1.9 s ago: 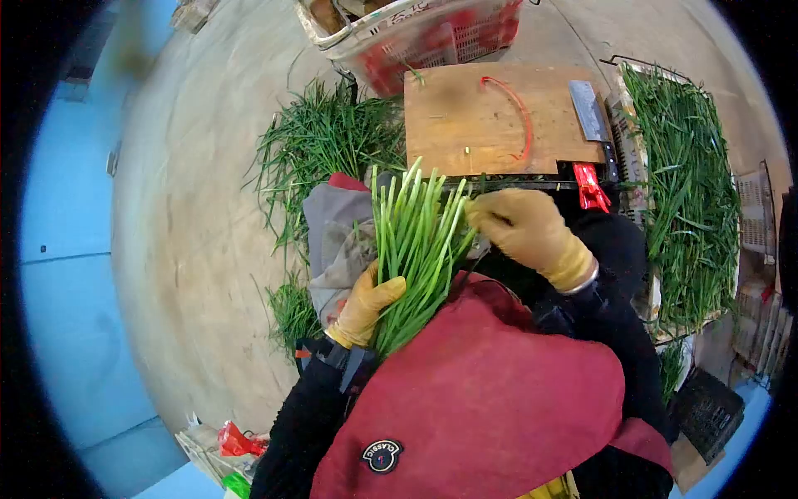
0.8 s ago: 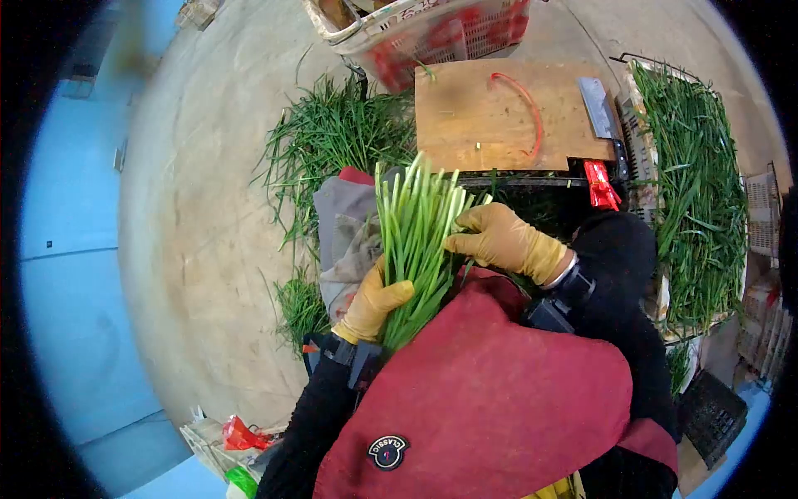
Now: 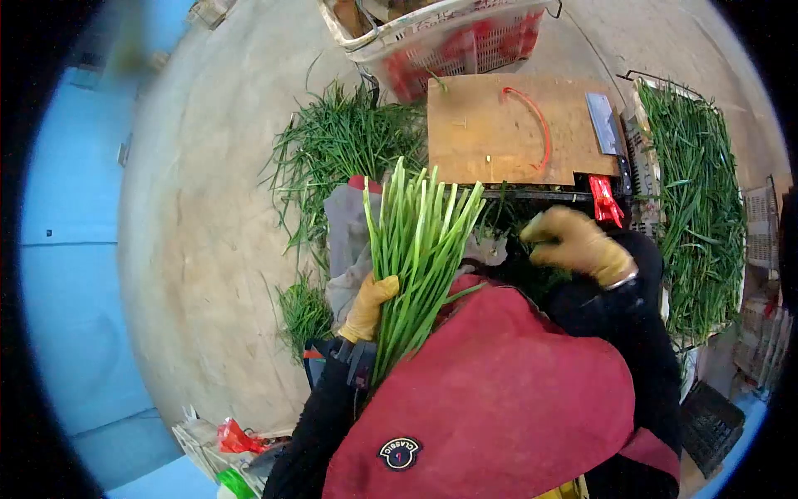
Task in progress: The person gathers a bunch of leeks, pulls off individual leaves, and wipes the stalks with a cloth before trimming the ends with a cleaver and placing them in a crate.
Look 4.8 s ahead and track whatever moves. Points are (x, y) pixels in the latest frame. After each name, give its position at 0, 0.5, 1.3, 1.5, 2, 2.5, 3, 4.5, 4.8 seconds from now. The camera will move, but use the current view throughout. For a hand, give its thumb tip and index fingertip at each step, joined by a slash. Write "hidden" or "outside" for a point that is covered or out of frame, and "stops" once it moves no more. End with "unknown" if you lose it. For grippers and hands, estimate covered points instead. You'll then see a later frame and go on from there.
bunch of green leeks: (414, 264) (411, 264) (433, 262) (426, 262) (437, 267) (426, 249) (437, 252) (453, 264) (452, 263)
single long leek leaf: hidden hidden (525, 203) (575, 165) hidden hidden hidden hidden hidden
left hand: (396, 280)/(408, 257) (393, 282)/(404, 257) (415, 292)/(428, 263) (409, 290)/(420, 263) (409, 285)/(434, 261) (417, 275)/(428, 241) (412, 242)/(424, 245) (430, 256)/(461, 247) (430, 256)/(461, 248)
right hand: (546, 243)/(540, 227) (466, 215)/(461, 213) (546, 167)/(542, 142) (642, 143)/(636, 127) (505, 177)/(460, 186) (529, 203)/(469, 213) (488, 200)/(458, 188) (528, 149)/(500, 141) (568, 150)/(530, 145)

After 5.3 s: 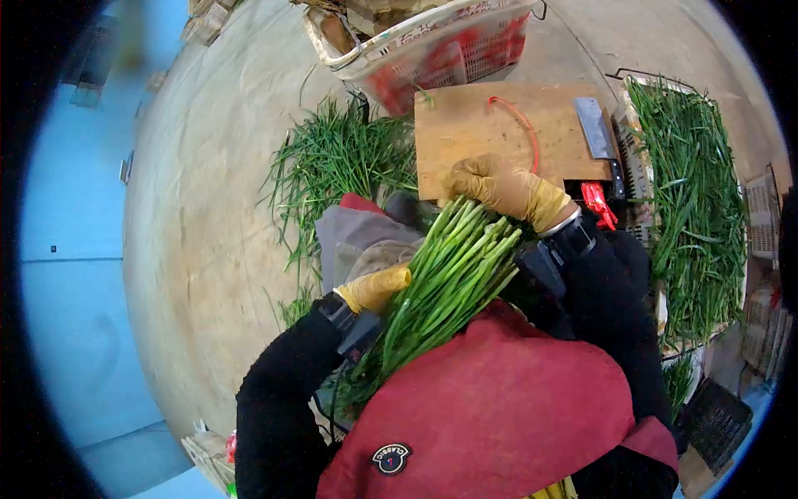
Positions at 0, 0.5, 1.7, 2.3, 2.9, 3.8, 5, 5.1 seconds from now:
bunch of green leeks: (439, 282) (441, 289) (438, 295) (444, 261) (440, 243) (341, 304) stops
grey-brown cloth: (378, 258) (378, 258) (378, 258) (378, 258) (378, 258) (444, 235) (450, 237) (431, 267)
left hand: (409, 275)/(451, 267) (427, 284)/(455, 271) (439, 248)/(462, 249) (411, 295)/(454, 274) (425, 352)/(434, 325) (329, 375)/(323, 361) (310, 377)/(308, 357) (311, 379)/(308, 359)
right hand: (441, 183)/(447, 199) (494, 171)/(477, 174) (469, 251)/(447, 217) (488, 164)/(476, 141) (483, 140)/(470, 122) (469, 229)/(462, 226) (421, 278)/(412, 273) (435, 265)/(429, 263)

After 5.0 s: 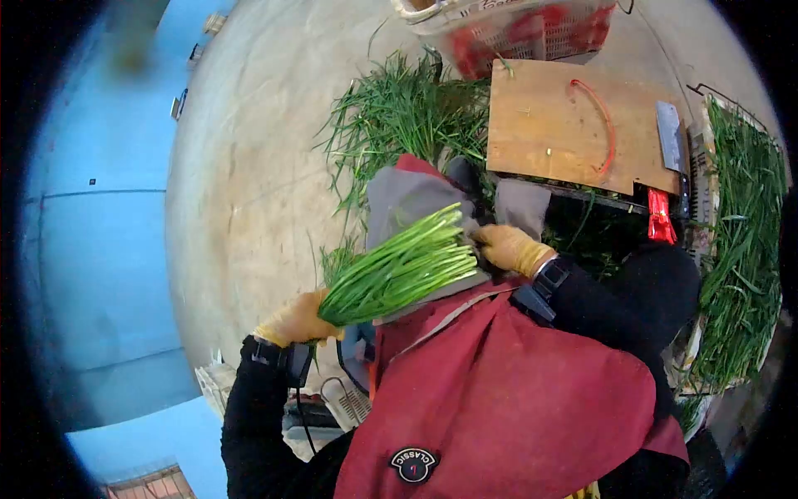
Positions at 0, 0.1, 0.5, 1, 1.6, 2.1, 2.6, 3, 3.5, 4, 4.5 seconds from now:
bunch of green leeks: (389, 274) (390, 269) (383, 276) (386, 256) (393, 264) (401, 268) (397, 266) (398, 265) (397, 272) (403, 270) (403, 273)
grey-brown cloth: (514, 215) (488, 242) (475, 194) (509, 184) (490, 230) (467, 244) (500, 209) (517, 220) (529, 216) stops
left hand: (341, 334)/(343, 312) (342, 336)/(343, 315) (345, 339)/(348, 317) (364, 340)/(366, 330) (369, 330)/(368, 313) (371, 335)/(371, 315) (364, 341)/(366, 315) (362, 343)/(361, 320) (363, 341)/(361, 323) stops
right hand: (476, 251)/(468, 243) (492, 240)/(485, 237) (449, 248)/(434, 232) (529, 193)/(511, 171) (461, 263)/(454, 252) (460, 244)/(467, 234) (504, 202)/(490, 194) (495, 249)/(490, 237) (464, 249)/(453, 224) (498, 211)/(497, 218) (467, 249)/(462, 240)

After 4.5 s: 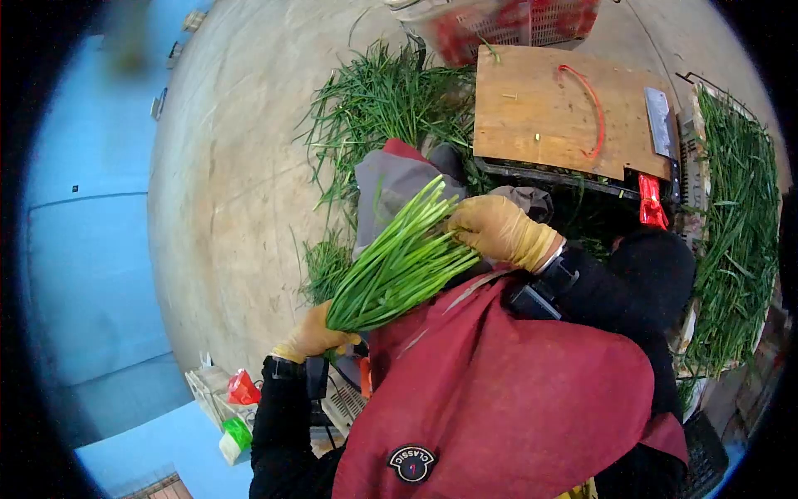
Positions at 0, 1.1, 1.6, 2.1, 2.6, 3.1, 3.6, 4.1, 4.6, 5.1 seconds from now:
right hand: (459, 237)/(452, 228) (458, 238)/(455, 230) (547, 242)/(552, 236) (464, 205)/(468, 204) (446, 226)/(442, 217) (462, 190)/(465, 187) (465, 225)/(471, 221) (456, 235)/(457, 226) (451, 236)/(444, 229) (495, 202)/(493, 198)

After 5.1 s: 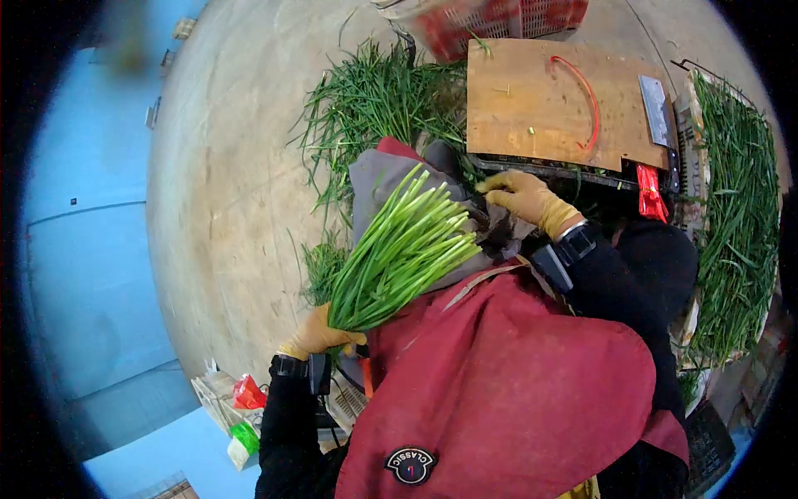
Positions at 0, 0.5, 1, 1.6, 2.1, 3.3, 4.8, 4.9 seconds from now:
left hand: (363, 340)/(361, 320) (363, 341)/(363, 323) (367, 342)/(366, 327) (370, 342)/(369, 328) (372, 341)/(372, 327) (350, 328)/(352, 301) (328, 288)/(341, 246) (329, 287)/(342, 245)
right hand: (489, 199)/(487, 195) (522, 185)/(516, 187) (485, 208)/(480, 204) (455, 238)/(450, 227) (483, 235)/(472, 230) (449, 200)/(433, 185) (502, 177)/(495, 169) (495, 175)/(482, 155)

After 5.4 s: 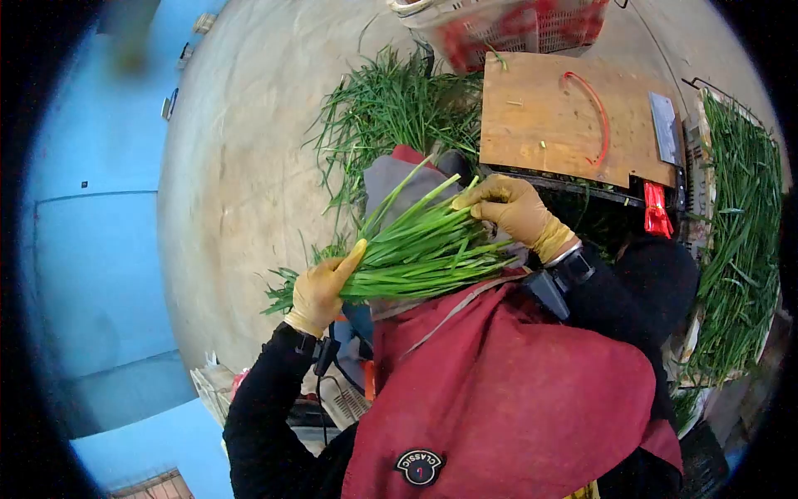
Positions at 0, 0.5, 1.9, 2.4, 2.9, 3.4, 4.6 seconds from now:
bunch of green leeks: (411, 252) (412, 253) (419, 263) (429, 254) (426, 265) (492, 247) (499, 243)
left hand: (340, 286)/(362, 246) (344, 290)/(361, 245) (386, 340)/(380, 280) (404, 293)/(400, 243) (362, 213)/(380, 185) (474, 209)/(505, 221) (495, 255)/(513, 235)
right hand: (473, 214)/(464, 205) (522, 175)/(515, 170) (484, 204)/(466, 206) (477, 163)/(452, 164) (480, 165)/(452, 157) (655, 123)/(584, 95) (643, 163)/(636, 172)

